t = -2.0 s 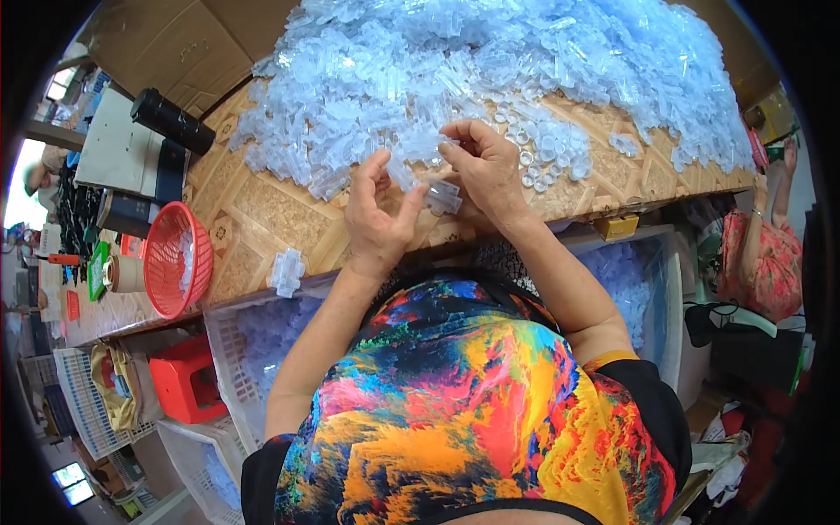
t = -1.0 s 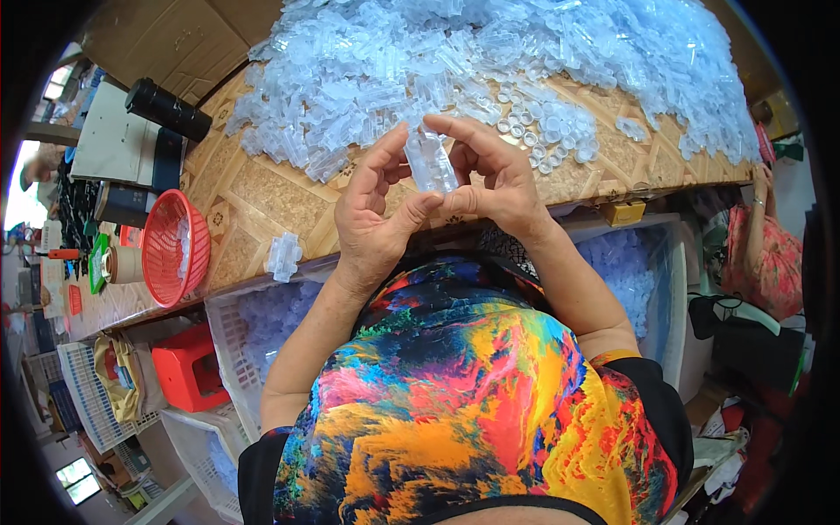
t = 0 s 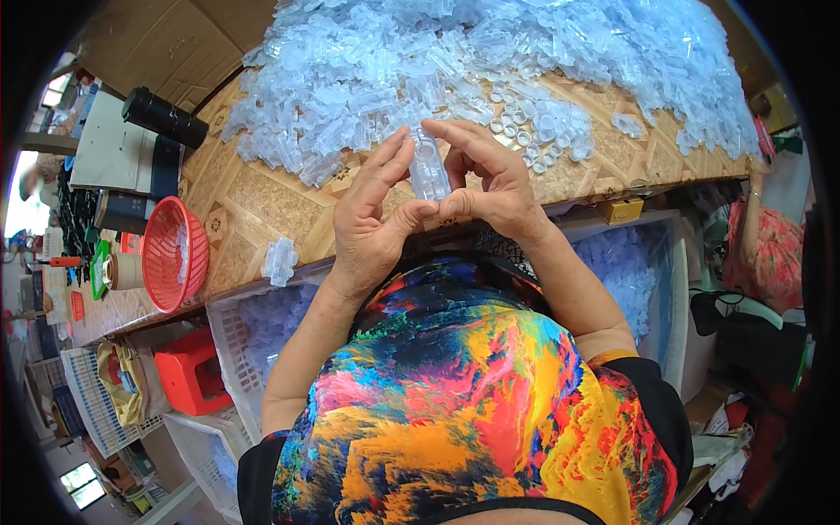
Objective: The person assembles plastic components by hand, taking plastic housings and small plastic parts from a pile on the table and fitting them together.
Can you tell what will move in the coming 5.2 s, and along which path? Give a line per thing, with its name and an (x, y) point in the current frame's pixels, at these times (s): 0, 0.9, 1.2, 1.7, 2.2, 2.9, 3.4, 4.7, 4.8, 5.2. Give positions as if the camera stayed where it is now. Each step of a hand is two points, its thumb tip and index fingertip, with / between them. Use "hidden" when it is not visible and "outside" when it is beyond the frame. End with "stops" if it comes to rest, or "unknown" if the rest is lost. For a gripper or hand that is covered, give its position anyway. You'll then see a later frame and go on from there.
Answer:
clear plastic housing: (427, 165) (428, 169) (428, 171) (428, 164) (411, 172) (388, 174) (376, 201) (414, 204) stops
left hand: (433, 206)/(413, 141) (435, 208)/(418, 146) (434, 211)/(419, 149) (431, 202)/(418, 141) (430, 189)/(415, 134) (379, 167)/(384, 141) (323, 136)/(369, 165) (371, 133)/(410, 168) stops
right hand: (441, 218)/(429, 126) (437, 219)/(431, 129) (434, 213)/(430, 132) (427, 214)/(429, 128) (422, 186)/(427, 125) (409, 186)/(415, 172) (458, 176)/(458, 167) (428, 208)/(427, 199) (430, 207)/(430, 198) (421, 210)/(430, 202)

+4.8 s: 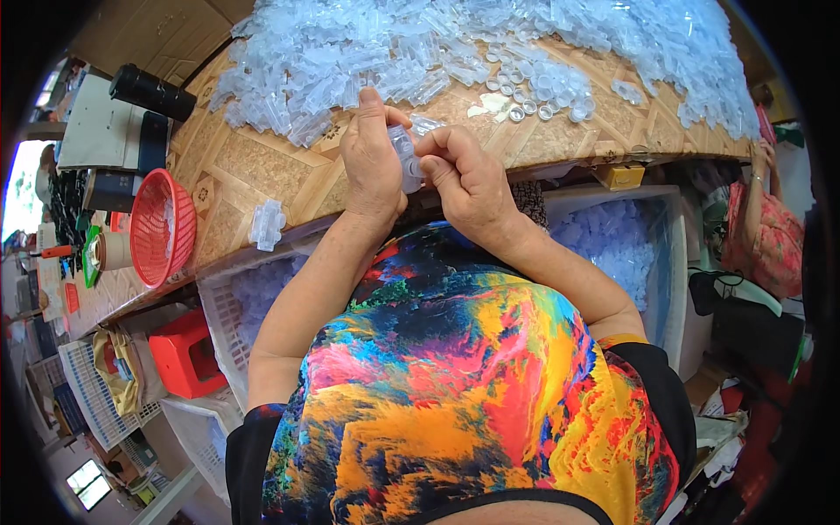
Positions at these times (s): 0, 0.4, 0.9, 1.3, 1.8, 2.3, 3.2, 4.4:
clear plastic housing: (406, 159) (401, 161) (397, 152) (374, 149) (326, 151) (308, 170) hidden hidden
left hand: (362, 87)/(401, 123) (363, 90)/(402, 127) (355, 84)/(391, 126) (324, 88)/(369, 120) (284, 112)/(316, 119) (279, 121)/(293, 126) (659, 335)/(670, 297) (675, 343)/(667, 327)
right hand: (423, 161)/(423, 152) (414, 164)/(423, 157) (405, 163)/(409, 176) (386, 157)/(399, 169) (408, 148)/(405, 170) (410, 190)/(410, 201) outside (484, 14)/(486, 12)

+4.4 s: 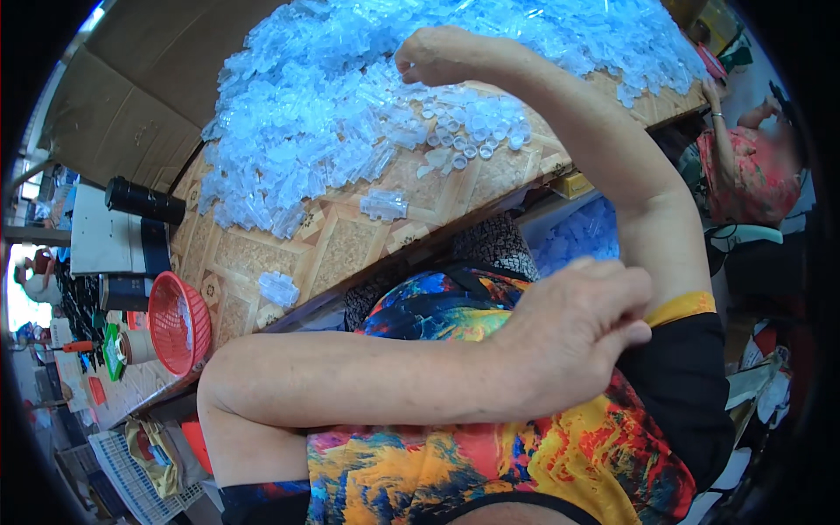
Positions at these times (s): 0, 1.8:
right hand: (406, 79)/(408, 74) (401, 244)/(388, 241)

